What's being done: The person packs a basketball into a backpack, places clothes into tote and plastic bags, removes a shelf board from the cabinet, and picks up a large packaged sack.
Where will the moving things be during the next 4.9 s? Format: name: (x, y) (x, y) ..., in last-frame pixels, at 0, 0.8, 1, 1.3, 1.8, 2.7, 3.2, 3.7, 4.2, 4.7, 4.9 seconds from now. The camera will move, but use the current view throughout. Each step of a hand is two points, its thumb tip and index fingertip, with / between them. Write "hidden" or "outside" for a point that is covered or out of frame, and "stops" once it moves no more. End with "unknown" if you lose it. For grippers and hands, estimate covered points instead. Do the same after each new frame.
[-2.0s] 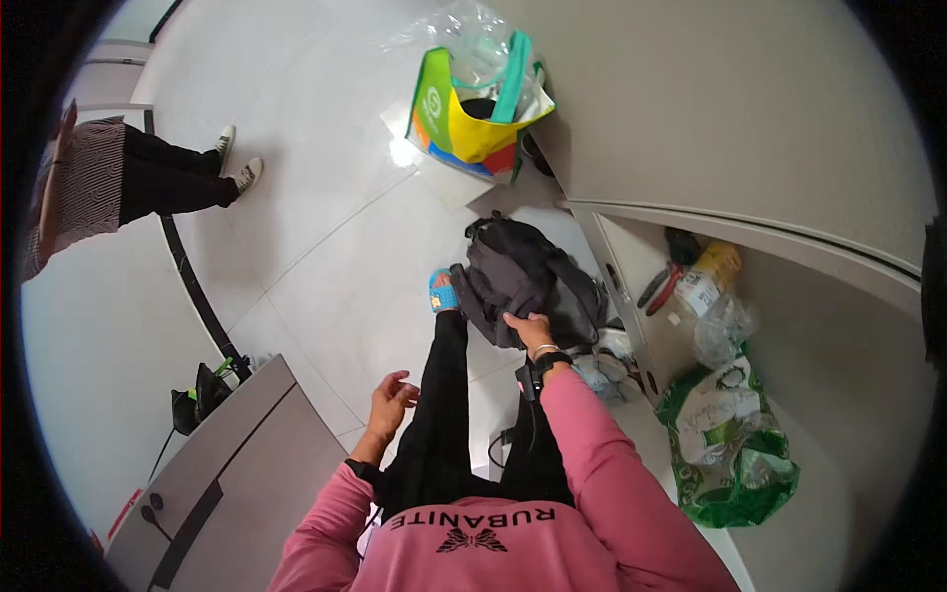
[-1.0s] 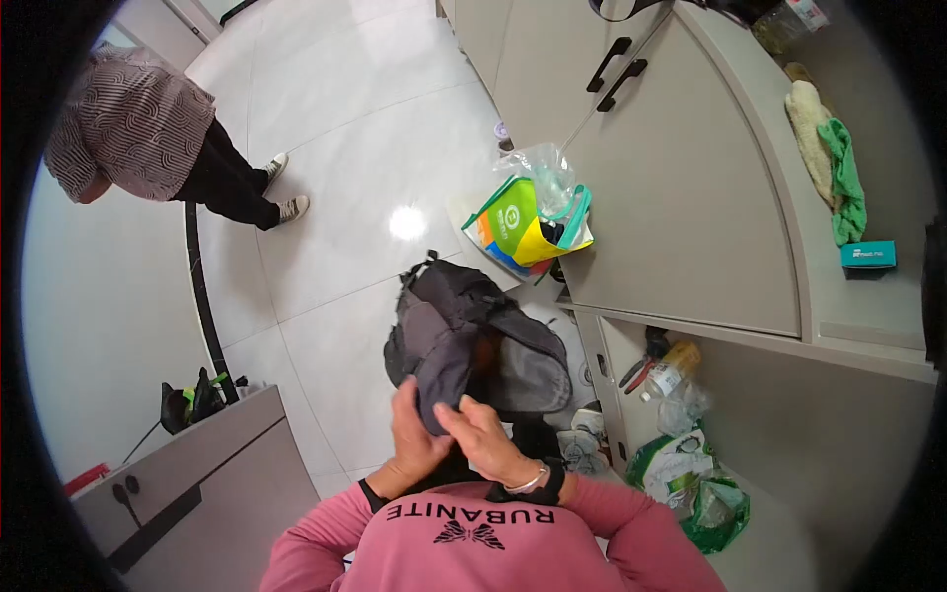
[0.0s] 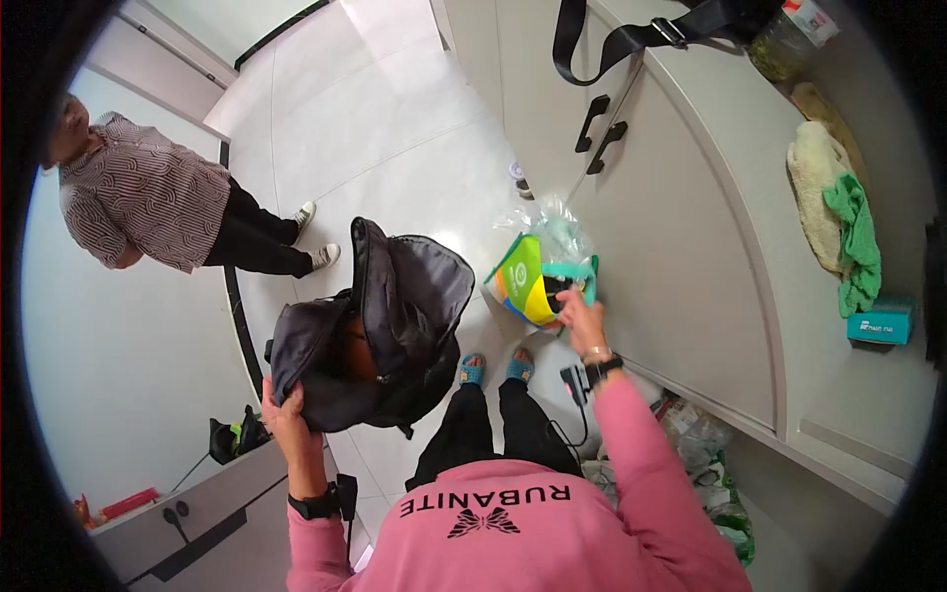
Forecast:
dark gray backpack: (373, 337) (554, 229) (542, 242) (524, 225) (426, 262) (426, 262) (479, 271) (491, 244) (517, 258) (487, 246) (457, 251)
colorful tote bag: (542, 278) (596, 409) (583, 393) (577, 371) (517, 317) (551, 225) (537, 198) (575, 299) (599, 264) (535, 226) (509, 210)
left hand: (301, 377)/(290, 364) (511, 261)/(490, 241) (532, 288)/(518, 264) (528, 282)/(524, 258) (468, 289)/(472, 282) (505, 239)/(489, 206) (486, 272)/(479, 264) (475, 227)/(479, 236) (564, 285)/(565, 270) (477, 246)/(505, 255) (461, 270)/(496, 268)
right hand: (569, 286)/(561, 298) (650, 446)/(618, 463) (658, 444)/(624, 461) (670, 438)/(615, 459) unknown

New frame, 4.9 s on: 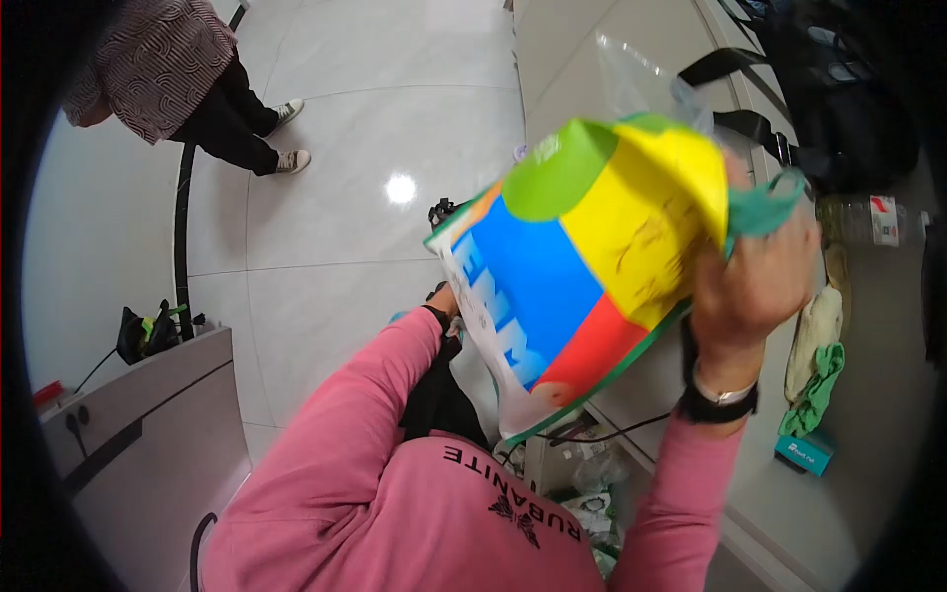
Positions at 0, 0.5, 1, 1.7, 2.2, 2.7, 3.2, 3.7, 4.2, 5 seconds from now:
dark gray backpack: (442, 215) (486, 255) stops
colorful tote bag: (592, 259) (578, 210) (557, 240) (560, 250) (564, 264) stops
green printed plastic sack: (595, 525) (595, 525) (595, 525) (595, 525) (595, 525) (595, 525) outside (591, 581) (582, 557) outside
left hand: (451, 245)/(486, 257) (510, 219)/(505, 194) (531, 244)/(518, 200) (466, 239)/(473, 206) (414, 343)/(406, 348) (502, 483)/(477, 490) (599, 532)/(577, 528) (588, 569)/(593, 540) (600, 560)/(602, 556) (668, 591)/(655, 587)
right hand: (723, 232)/(727, 157) (617, 257)/(610, 212) (562, 294)/(561, 292) (552, 322)/(569, 312) (507, 485)/(515, 481) (558, 568)/(567, 563) (557, 583)/outside (557, 583)/(571, 581) outside outside

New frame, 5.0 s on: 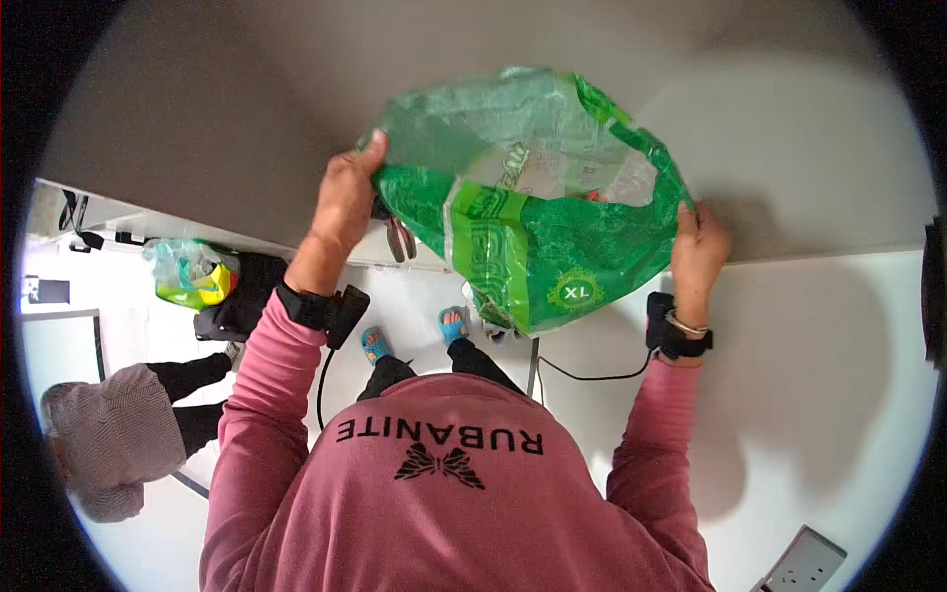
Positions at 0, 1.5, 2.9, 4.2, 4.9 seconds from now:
green printed plastic sack: (530, 200) (221, 247) (227, 396) (292, 385) (195, 369)
left hand: (381, 133)/(398, 156) (209, 381)/(196, 367) (187, 496)/(171, 482) (222, 470)/(203, 420) (141, 453)/(135, 431)

